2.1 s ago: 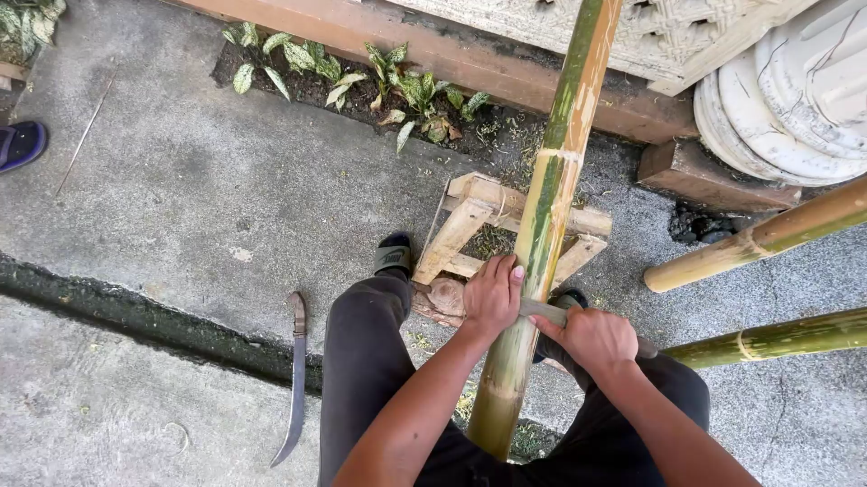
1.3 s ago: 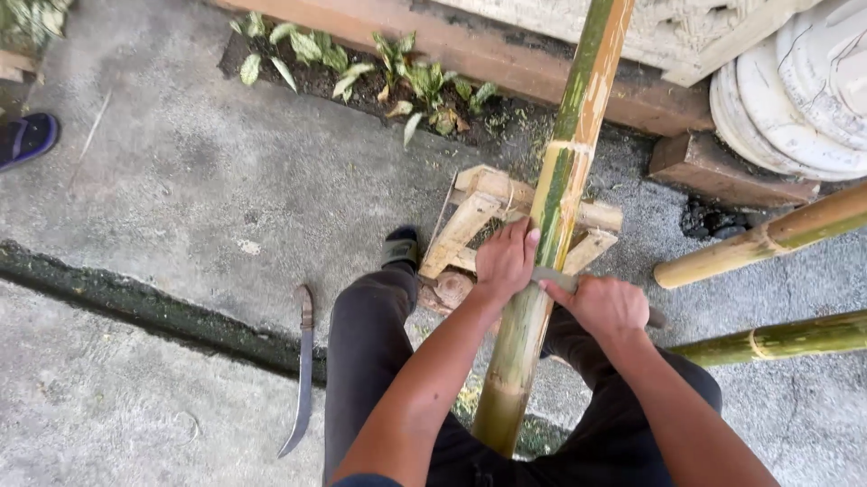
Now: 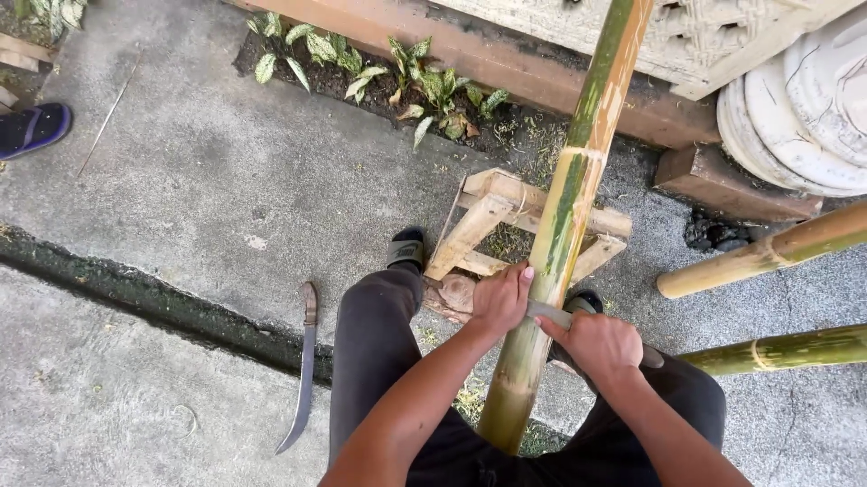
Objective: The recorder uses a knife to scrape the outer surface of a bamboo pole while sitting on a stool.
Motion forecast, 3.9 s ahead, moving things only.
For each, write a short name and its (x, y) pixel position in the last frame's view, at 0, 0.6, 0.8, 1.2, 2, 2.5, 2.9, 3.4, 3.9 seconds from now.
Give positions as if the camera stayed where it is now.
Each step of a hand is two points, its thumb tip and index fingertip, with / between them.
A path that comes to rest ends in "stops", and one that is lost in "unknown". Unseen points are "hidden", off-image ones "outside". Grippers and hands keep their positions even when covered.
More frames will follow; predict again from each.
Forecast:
scraping knife with dark handle: (574, 325) (576, 312) (575, 323) (576, 304) (564, 357) (563, 357) (561, 359) (564, 340) (565, 347)
left hand: (526, 267)/(523, 262) (533, 266)/(526, 268) (532, 263)/(527, 259) (533, 252)/(529, 258) (522, 301)/(512, 288) (521, 301)/(507, 278) (520, 305)/(506, 286) (525, 286)/(510, 269) (523, 292)/(511, 276)
right hand: (540, 325)/(584, 340) (542, 314)/(585, 328) (541, 319)/(585, 331) (543, 308)/(587, 325) (532, 357)/(575, 370) (529, 356)/(571, 369) (527, 360)/(570, 371) (531, 343)/(575, 360) (534, 348)/(575, 361)

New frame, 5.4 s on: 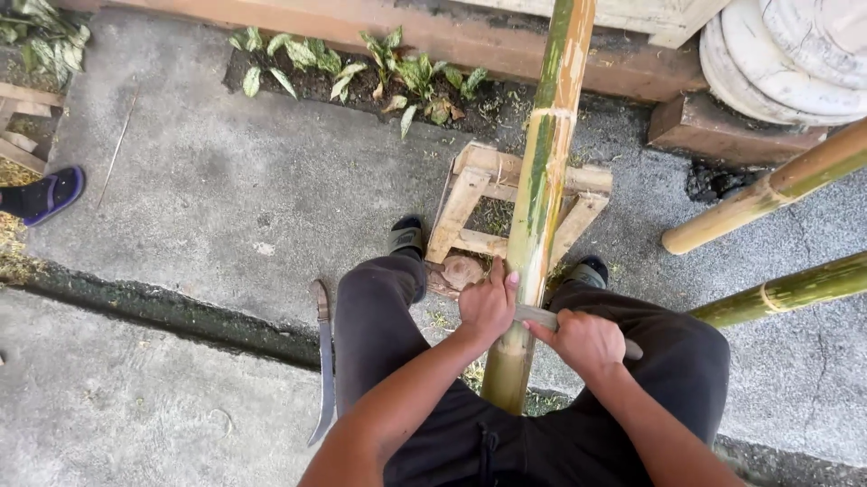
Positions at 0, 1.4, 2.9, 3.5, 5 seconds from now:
scraping knife with dark handle: (558, 323) (562, 327) (562, 287) (561, 300) (562, 262)
left hand: (514, 273)/(495, 255) (519, 276)/(495, 253) (517, 240)/(507, 234) (514, 250)/(503, 238) (517, 216)/(508, 202)
right hand: (528, 327)/(568, 335) (533, 332)/(573, 338) (531, 293)/(573, 300) (531, 304)/(572, 311) (531, 269)/(576, 279)

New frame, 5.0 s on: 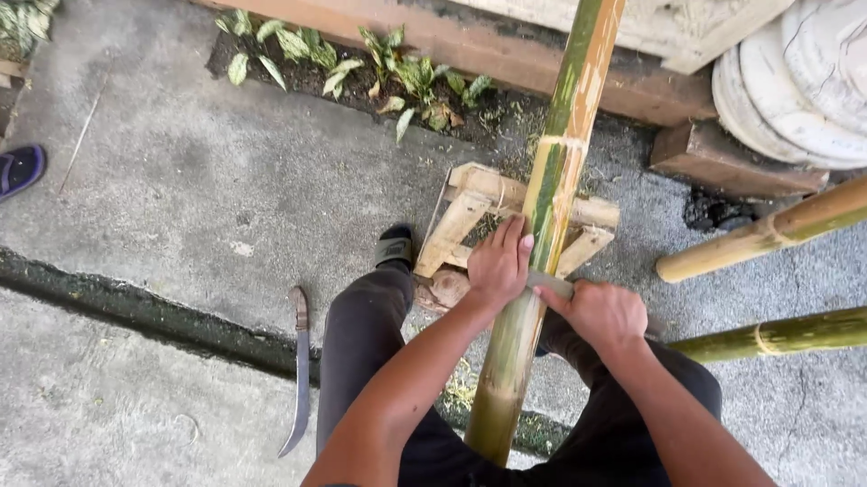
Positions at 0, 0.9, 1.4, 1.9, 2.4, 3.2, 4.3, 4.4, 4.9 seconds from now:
scraping knife with dark handle: (572, 291) (574, 285) (576, 291) (581, 261) (583, 258) (595, 188) (574, 303) (575, 294) (578, 283)
left hand: (527, 238)/(517, 219) (528, 231)/(522, 214) (530, 235)/(525, 219) (531, 205)/(527, 206) (537, 206)/(532, 191) (549, 134)/(541, 127) (524, 255)/(518, 241) (526, 243)/(521, 231) (531, 232)/(524, 217)
right hand: (538, 296)/(584, 309) (538, 291)/(584, 303) (541, 295)/(585, 308) (546, 262)/(590, 278) (548, 261)/(592, 275) (557, 188)/(601, 206) (541, 309)/(585, 319) (540, 299)/(586, 313) (543, 287)/(592, 302)

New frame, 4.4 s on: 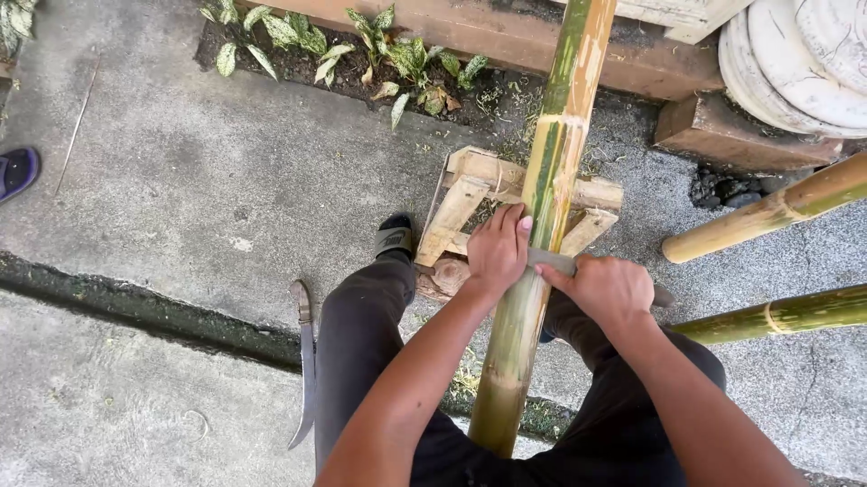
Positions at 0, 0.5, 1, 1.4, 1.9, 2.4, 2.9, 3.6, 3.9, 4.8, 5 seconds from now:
scraping knife with dark handle: (576, 268) (579, 257) (589, 201) (591, 155) (593, 141) (577, 281) (580, 273) (589, 234) (589, 220) (590, 146) (586, 153)
left hand: (525, 217)/(519, 206) (529, 205)/(522, 191) (538, 152)/(534, 147) (541, 100)/(536, 94) (556, 83)/(545, 86) (525, 236)/(515, 226) (528, 224)/(522, 214) (535, 180)/(534, 174) (536, 167)/(537, 164) (552, 84)/(545, 89) (555, 95)/(539, 88)
right hand: (540, 274)/(587, 286) (543, 262)/(593, 275) (548, 206)/(600, 220) (553, 158)/(604, 179) (552, 137)/(604, 170) (538, 285)/(588, 292) (541, 278)/(593, 292) (549, 239)/(600, 252) (550, 225)/(601, 237) (551, 146)/(604, 172) (553, 151)/(604, 187)

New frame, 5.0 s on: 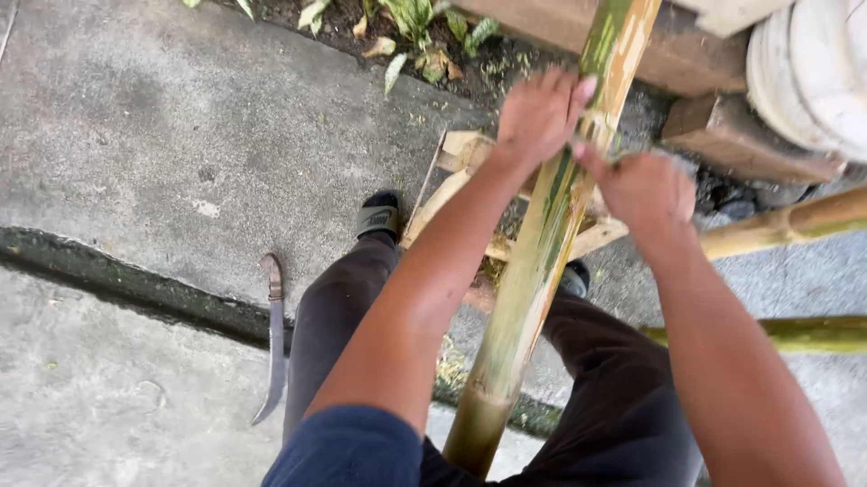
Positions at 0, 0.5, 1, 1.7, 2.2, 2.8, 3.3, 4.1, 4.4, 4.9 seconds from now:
scraping knife with dark handle: (610, 161) (608, 282) (610, 257) (606, 267) (609, 271) (610, 274) (614, 266) (619, 252) (620, 242) (622, 244)
left hand: (585, 89)/(565, 78) (534, 220)/(534, 206) (540, 177)/(540, 167) (533, 193)/(533, 177) (534, 191)/(530, 169) (525, 201)/(530, 185) (539, 189)/(541, 176) (549, 174)/(552, 154) (550, 167)/(551, 164) (554, 166)/(559, 152)
right hand: (578, 157)/(624, 201) (563, 289)/(625, 302) (568, 260)/(626, 280) (566, 276)/(625, 297) (566, 276)/(626, 298) (566, 280)/(629, 303) (568, 269)/(630, 295) (572, 255)/(634, 282) (574, 247)/(635, 272) (575, 247)/(635, 272)

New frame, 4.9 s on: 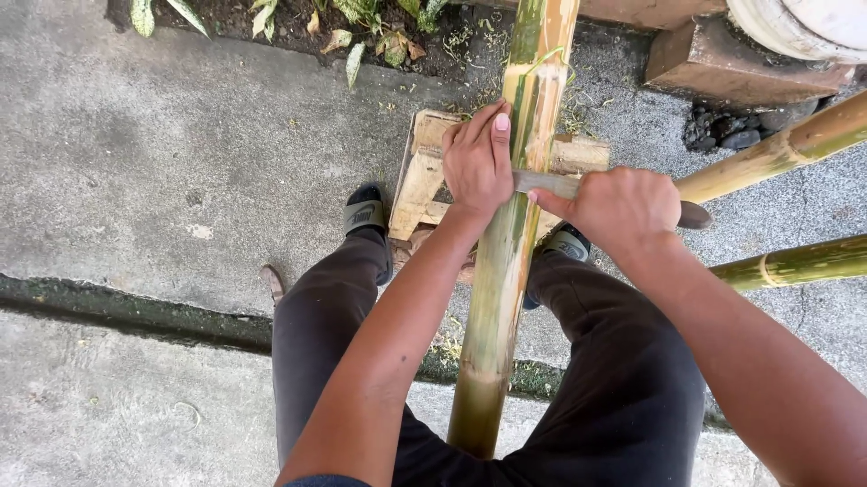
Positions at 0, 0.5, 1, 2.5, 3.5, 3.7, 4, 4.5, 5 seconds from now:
scraping knife with dark handle: (584, 189) (584, 186) (583, 153) (591, 95) (551, 227) (563, 227) (574, 228) (571, 214) (564, 218)
left hand: (498, 121)/(507, 105) (497, 117)/(508, 103) (494, 81)/(497, 75) (508, 17)/(520, 32) (450, 182)/(454, 169) (473, 166)/(477, 159) (489, 157)/(494, 145) (487, 141)/(491, 132) (482, 145)/(491, 134)
right hand: (535, 201)/(603, 217) (533, 200)/(607, 216) (530, 167)/(604, 187) (542, 106)/(613, 130) (521, 238)/(589, 248) (527, 242)/(599, 252) (529, 244)/(603, 258) (528, 228)/(601, 252) (517, 230)/(586, 248)

